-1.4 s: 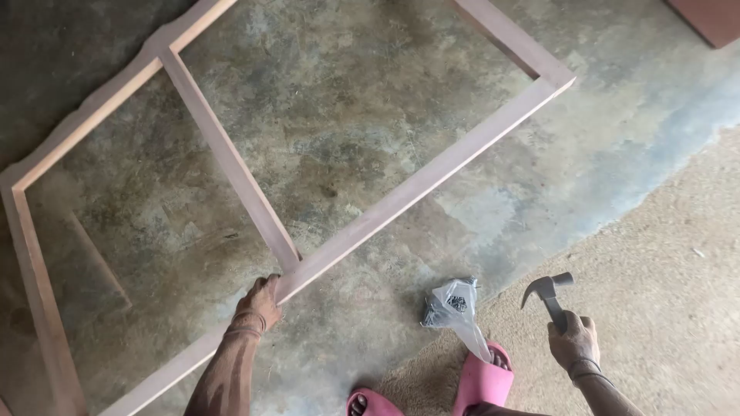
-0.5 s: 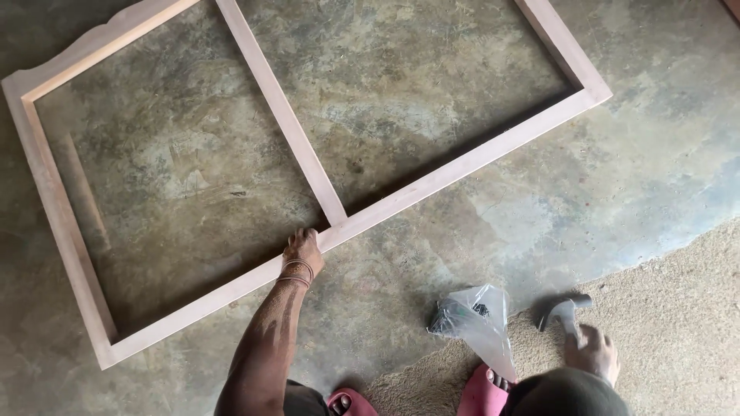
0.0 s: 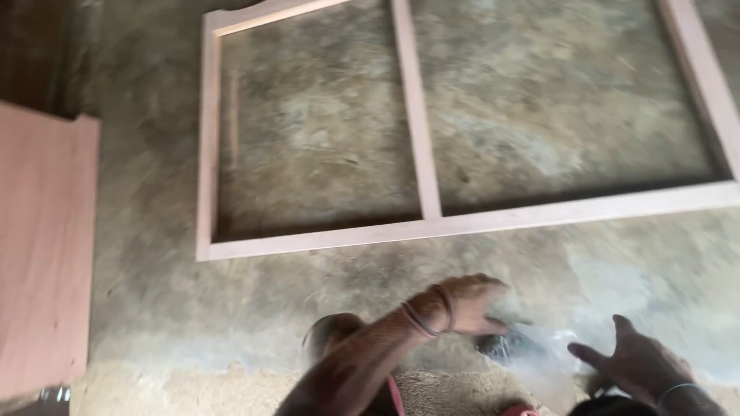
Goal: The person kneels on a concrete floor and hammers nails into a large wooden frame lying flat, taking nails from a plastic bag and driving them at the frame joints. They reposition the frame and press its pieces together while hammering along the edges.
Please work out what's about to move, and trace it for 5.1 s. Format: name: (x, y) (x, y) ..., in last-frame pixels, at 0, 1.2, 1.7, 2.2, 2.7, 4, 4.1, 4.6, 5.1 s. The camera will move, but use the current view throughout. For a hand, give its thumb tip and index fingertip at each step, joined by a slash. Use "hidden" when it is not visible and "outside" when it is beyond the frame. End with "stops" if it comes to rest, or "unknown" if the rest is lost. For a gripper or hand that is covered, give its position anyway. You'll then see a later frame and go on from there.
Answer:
clear plastic bag of nails: (530, 351) (519, 282) (528, 275) (530, 278) (540, 281) (522, 281) stops
left hand: (507, 335)/(502, 287) (497, 313)/(485, 279) (516, 289)/(516, 282) (524, 292)/(510, 272) (509, 288)/(505, 285) (489, 287)/(492, 275) (490, 288)/(493, 274) (495, 288)/(499, 273) (498, 292)/(502, 277)
right hand: (570, 344)/(613, 317) (548, 274)/(547, 268) (543, 273)/(542, 266) (548, 283)/(561, 276) (577, 299)/(582, 300) (520, 277)/(527, 277) (520, 279)/(527, 278) (540, 293)/(539, 293) (511, 283)/(523, 278)

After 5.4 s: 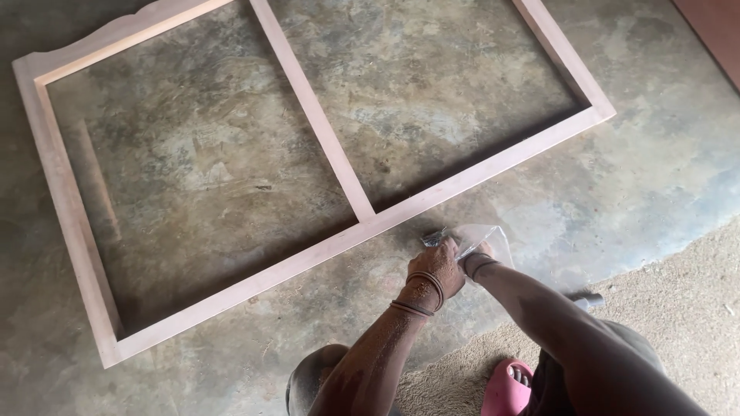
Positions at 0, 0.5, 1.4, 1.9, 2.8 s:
clear plastic bag of nails: (468, 243) (476, 253) (462, 256) stops
metal nail: hidden (487, 262) (436, 239) (446, 237) (420, 279)
left hand: (455, 266)/(451, 251) (453, 236)/(447, 231) (430, 210)/(452, 221) (433, 212)/(453, 221) (411, 285)/(401, 281)
right hand: (445, 242)/(450, 245) (484, 253)/(491, 254) (464, 223)/(447, 221) (455, 220)/(444, 221) (479, 206)/(474, 195)

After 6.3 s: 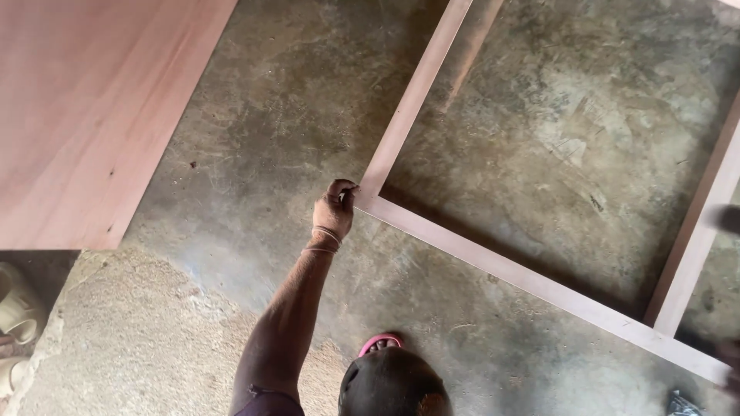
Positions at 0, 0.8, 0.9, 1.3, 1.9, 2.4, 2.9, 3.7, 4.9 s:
claw hammer: (728, 231) (417, 222) (408, 217) (381, 206) (378, 204) (380, 209) (381, 208) (403, 205) (382, 213)
left hand: (354, 190)/(351, 187) (355, 188)/(356, 182) (356, 190)/(357, 183) (356, 193)/(356, 184) (357, 193)/(355, 185) (355, 196)/(353, 187) (360, 207)/(351, 199) stops
right hand: (692, 361)/(681, 350) (427, 263)/(434, 258) (421, 256)/(430, 250) (398, 240)/(406, 232) (397, 238)/(406, 232) (399, 242)/(410, 241) (409, 251)/(420, 246) (418, 254)/(428, 247) (401, 255)/(408, 245)

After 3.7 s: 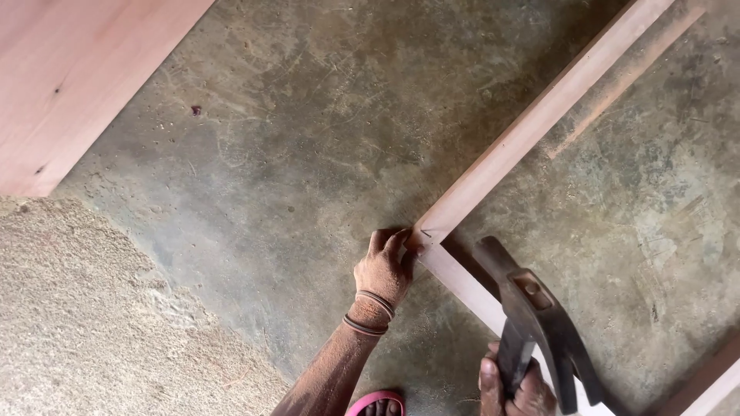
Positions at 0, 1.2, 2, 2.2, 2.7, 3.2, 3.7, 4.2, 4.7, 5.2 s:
claw hammer: (526, 329) (473, 307) (483, 319) (498, 345) (460, 313) (441, 304) (488, 332) (501, 320) (473, 292) (490, 318)
right hand: (488, 357)/(498, 347) (457, 339)/(466, 326) (457, 347)/(475, 328) (458, 368)/(462, 360) (446, 331)/(426, 335) (429, 316)/(413, 321) (477, 382)/(455, 353) (490, 373)/(475, 342) (497, 343)/(488, 329) (483, 360)/(482, 338)

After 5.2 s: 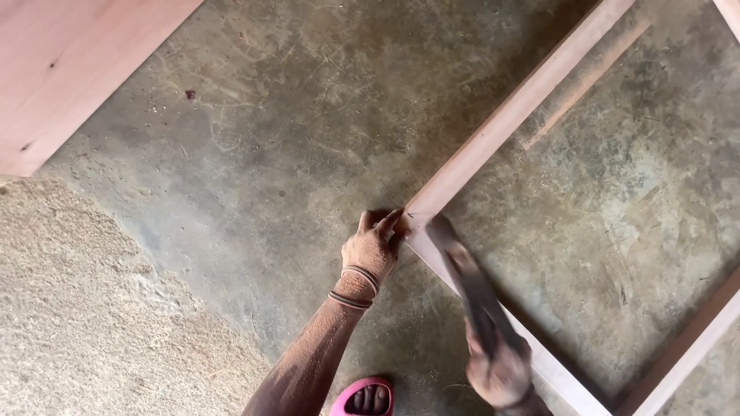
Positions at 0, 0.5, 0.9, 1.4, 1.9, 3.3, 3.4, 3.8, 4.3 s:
claw hammer: (474, 289) (474, 290) (483, 291) (484, 285) (465, 274) (438, 256) (447, 262) (438, 256) (448, 262)
right hand: (469, 327)/(466, 309) (467, 322)/(467, 305) (476, 339)/(470, 311) (475, 332)/(465, 306) (460, 315)/(456, 305) (444, 297)/(442, 298) (453, 307)/(446, 303) (446, 302)/(443, 298) (434, 299)/(447, 300)

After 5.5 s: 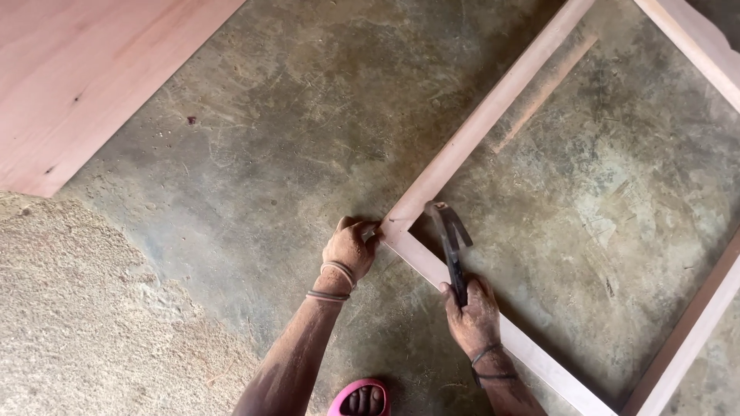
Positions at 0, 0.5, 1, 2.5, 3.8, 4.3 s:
claw hammer: (452, 257) (447, 276) (442, 271) (456, 255) (444, 274) (437, 266)
right hand: (441, 286)/(460, 290) (443, 318)/(439, 304) (432, 301)/(430, 296) (439, 288)/(462, 284) (449, 317)/(440, 305) (440, 299)/(432, 302)

